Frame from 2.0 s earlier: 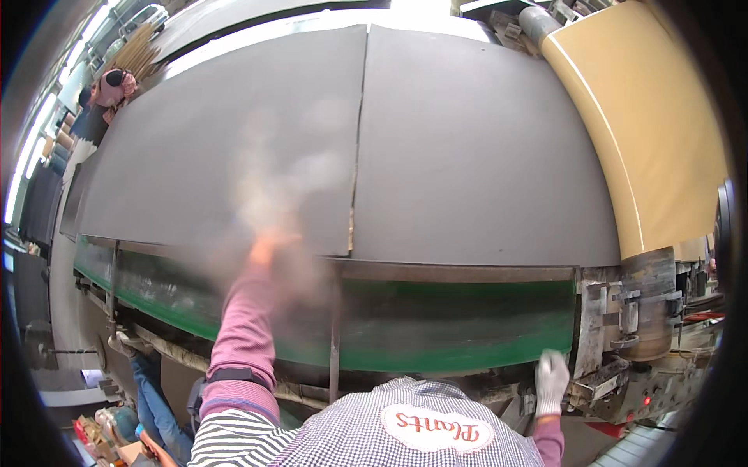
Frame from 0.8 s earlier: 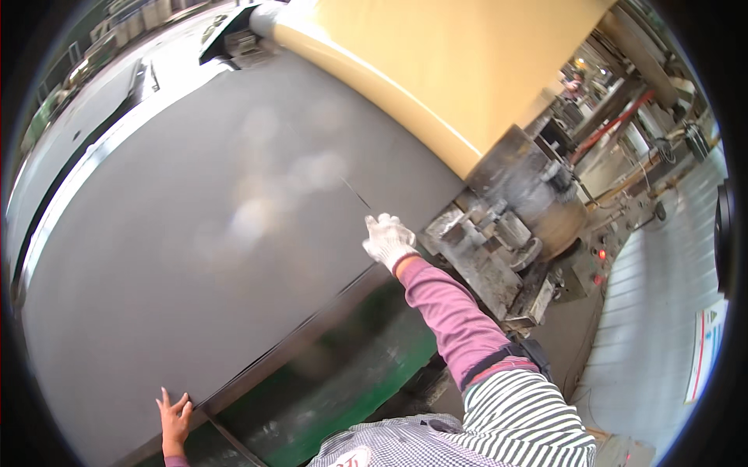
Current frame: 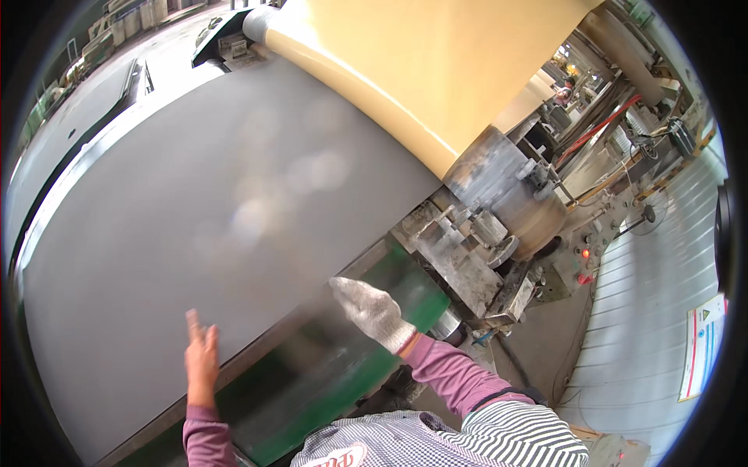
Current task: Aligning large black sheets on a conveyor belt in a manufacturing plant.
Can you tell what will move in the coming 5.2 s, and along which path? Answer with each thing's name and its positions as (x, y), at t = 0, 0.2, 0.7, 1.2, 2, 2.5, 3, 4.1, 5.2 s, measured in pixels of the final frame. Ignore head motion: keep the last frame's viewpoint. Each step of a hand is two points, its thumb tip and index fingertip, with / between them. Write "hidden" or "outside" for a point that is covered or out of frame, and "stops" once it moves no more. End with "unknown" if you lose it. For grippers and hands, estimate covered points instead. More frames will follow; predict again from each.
large black sheet: (210, 222) (199, 226) (192, 252) (210, 249) (103, 305) (103, 305) (103, 305) hidden hidden
large black sheet: hidden hidden hidden hidden hidden (55, 372) (75, 367) (197, 224) (166, 248)
left hand: (210, 335)/(190, 319) (157, 389)/(132, 381) (229, 361)/(204, 344) (161, 401)/(133, 388) (193, 365)/(178, 356) (164, 398)/(146, 394) (153, 408)/(150, 413) (195, 373)/(171, 352) (185, 378)/(171, 375)
right hand: (340, 297)/(334, 283) (360, 323)/(360, 312) (385, 373)/(386, 364) (369, 372)/(368, 362) (312, 341)/(302, 327) (223, 336)/(214, 321) (305, 259)/(301, 255) (339, 217)/(334, 203) (341, 346)/(340, 339)

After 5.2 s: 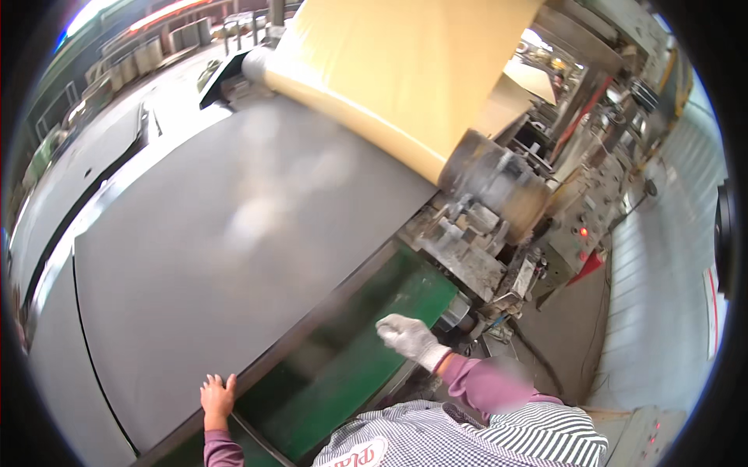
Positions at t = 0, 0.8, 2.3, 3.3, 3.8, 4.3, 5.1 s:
large black sheet: (228, 251) (262, 229) (350, 161) hidden hidden hidden hidden
large black sheet: (61, 362) (61, 362) (225, 244) (228, 247) (213, 257) (244, 252) (245, 235)
left hand: (231, 376)/(215, 376) (257, 367)/(243, 366) (218, 404)/(212, 394) (220, 391)/(211, 388) (271, 349)/(261, 348) (216, 390)/(214, 389) (188, 391)/(166, 386)
right hand: (382, 330)/(381, 327) (401, 313)/(400, 308) (379, 225)/(378, 221) (406, 337)/(414, 335) (408, 363)/(408, 355) (408, 352)/(412, 349) (399, 314)/(393, 296)

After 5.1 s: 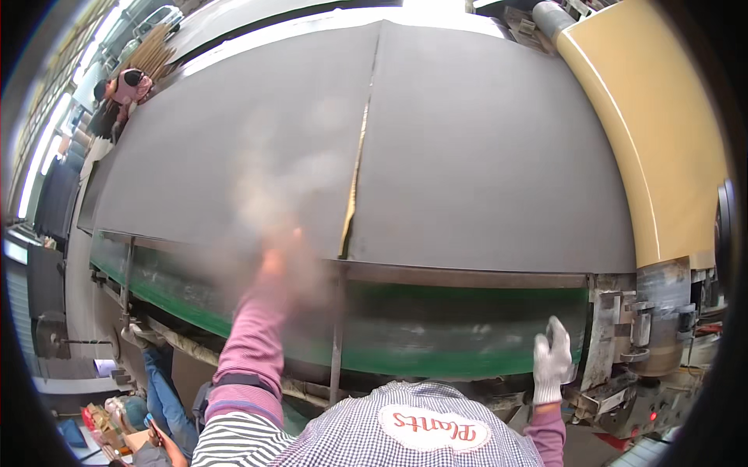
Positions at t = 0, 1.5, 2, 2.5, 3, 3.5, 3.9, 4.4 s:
large black sheet: (234, 146) (530, 150) (489, 150) (425, 155) (433, 176) (506, 183) (454, 142) (454, 142)
large black sheet: hidden hidden (149, 145) (149, 145) (149, 145) (149, 145) (149, 145) (266, 153)
left hand: (308, 231)/(290, 210) (328, 255)/(329, 240) (391, 252)/(387, 233) (385, 259)/(373, 250) (312, 237)/(309, 235) (411, 256)/(404, 251) (422, 246)/(415, 226) (310, 250)/(292, 238)
right hand: (542, 338)/(552, 321) (568, 255)/(576, 243) (547, 275)/(548, 267) (499, 428)/(496, 432) (511, 436)/(510, 438) (518, 408)/(517, 410) (521, 313)/(523, 300) (402, 245)/(409, 222)

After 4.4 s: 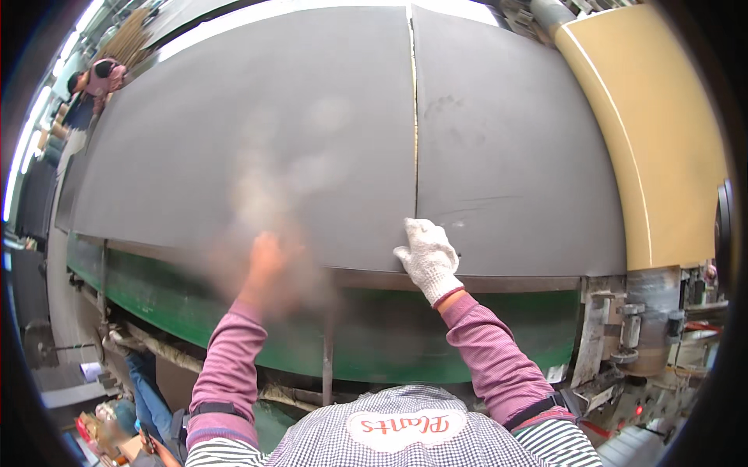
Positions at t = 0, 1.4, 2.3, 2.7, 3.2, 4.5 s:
large black sheet: (251, 140) (486, 153) (346, 138) (368, 132) (489, 147) (547, 142)
large black sheet: hidden hidden (143, 135) (143, 135) (143, 135) (255, 157)
left hand: (299, 250)/(279, 236) (418, 279)/(408, 256) (407, 264)/(382, 256) (334, 251)/(325, 243) (389, 258)/(381, 245) (236, 230)/(221, 228)
right hand: (404, 250)/(412, 224) (575, 258)/(576, 249) (534, 351)/(535, 349) (515, 322)/(513, 318) (518, 344)/(516, 341) (496, 250)/(497, 220)

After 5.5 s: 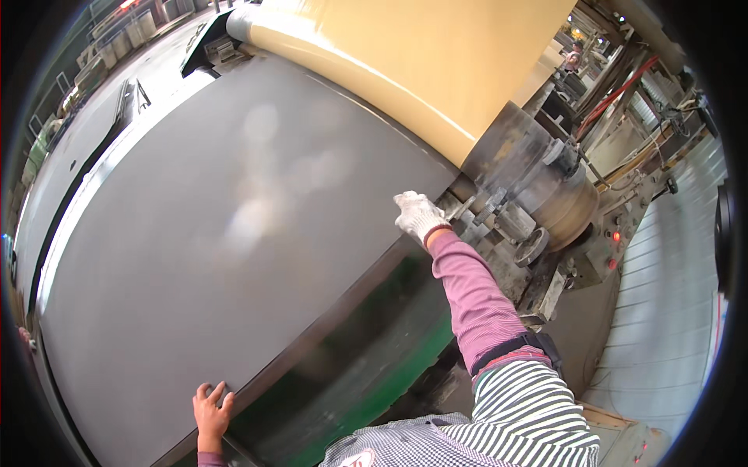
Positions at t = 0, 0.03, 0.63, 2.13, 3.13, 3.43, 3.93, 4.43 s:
large black sheet: (216, 233) (218, 232) (210, 241) (243, 250) (293, 163) (293, 163) (293, 163) hidden
large black sheet: hidden hidden hidden (93, 403) (117, 419) (124, 354) (182, 268) (192, 271)
left hand: (228, 400)/(219, 388) (234, 395)/(225, 382) (223, 399)/(212, 390) (203, 387)/(186, 377) (176, 439)/(172, 442) (199, 444)/(190, 439) (236, 406)/(225, 391) (195, 408)/(191, 408)
right hand: (397, 225)/(394, 202) (397, 221)/(392, 199) (411, 349)/(415, 344) (430, 388)/(435, 382) (319, 306)/(301, 284) (328, 276)/(328, 260) (392, 224)/(391, 206) (314, 398)/(316, 391)

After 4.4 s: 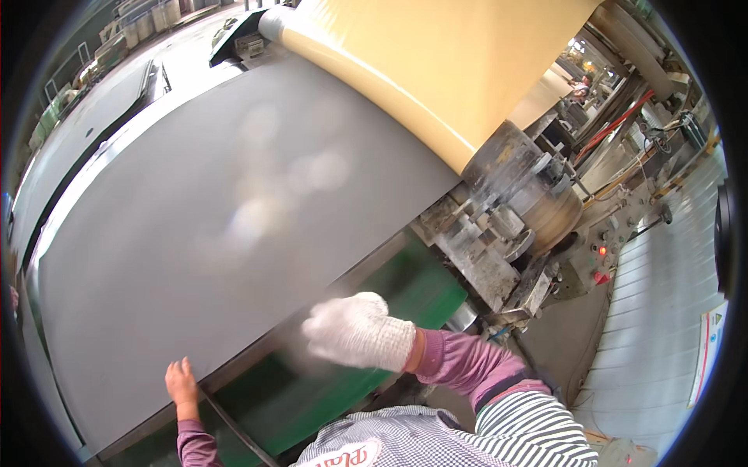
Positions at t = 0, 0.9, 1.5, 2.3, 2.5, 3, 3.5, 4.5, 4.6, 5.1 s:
large black sheet: (222, 222) (251, 222) (253, 223) (177, 237) (177, 237) (177, 237) (177, 237) hidden hidden hidden
large black sheet: hidden hidden hidden (87, 343) hidden (70, 361) (241, 135) (145, 304) (144, 303) (214, 251)
left hand: (187, 362)/(182, 363) (187, 378)/(183, 371) (196, 375)/(186, 366) (182, 386)/(157, 382) (191, 377)/(171, 373) (180, 387)/(175, 391) (217, 381)/(208, 368) (225, 366)/(216, 370) (228, 361)/(220, 366) (180, 386)/(180, 387)
right hand: (326, 342)/(329, 336) outside (376, 362)/(378, 354) (271, 321)/(261, 298) (259, 318)/(251, 297) (354, 245)/(342, 231) (396, 210)/(393, 202) (430, 352)/(428, 341) (425, 353)/(423, 343) (405, 350)/(407, 343)

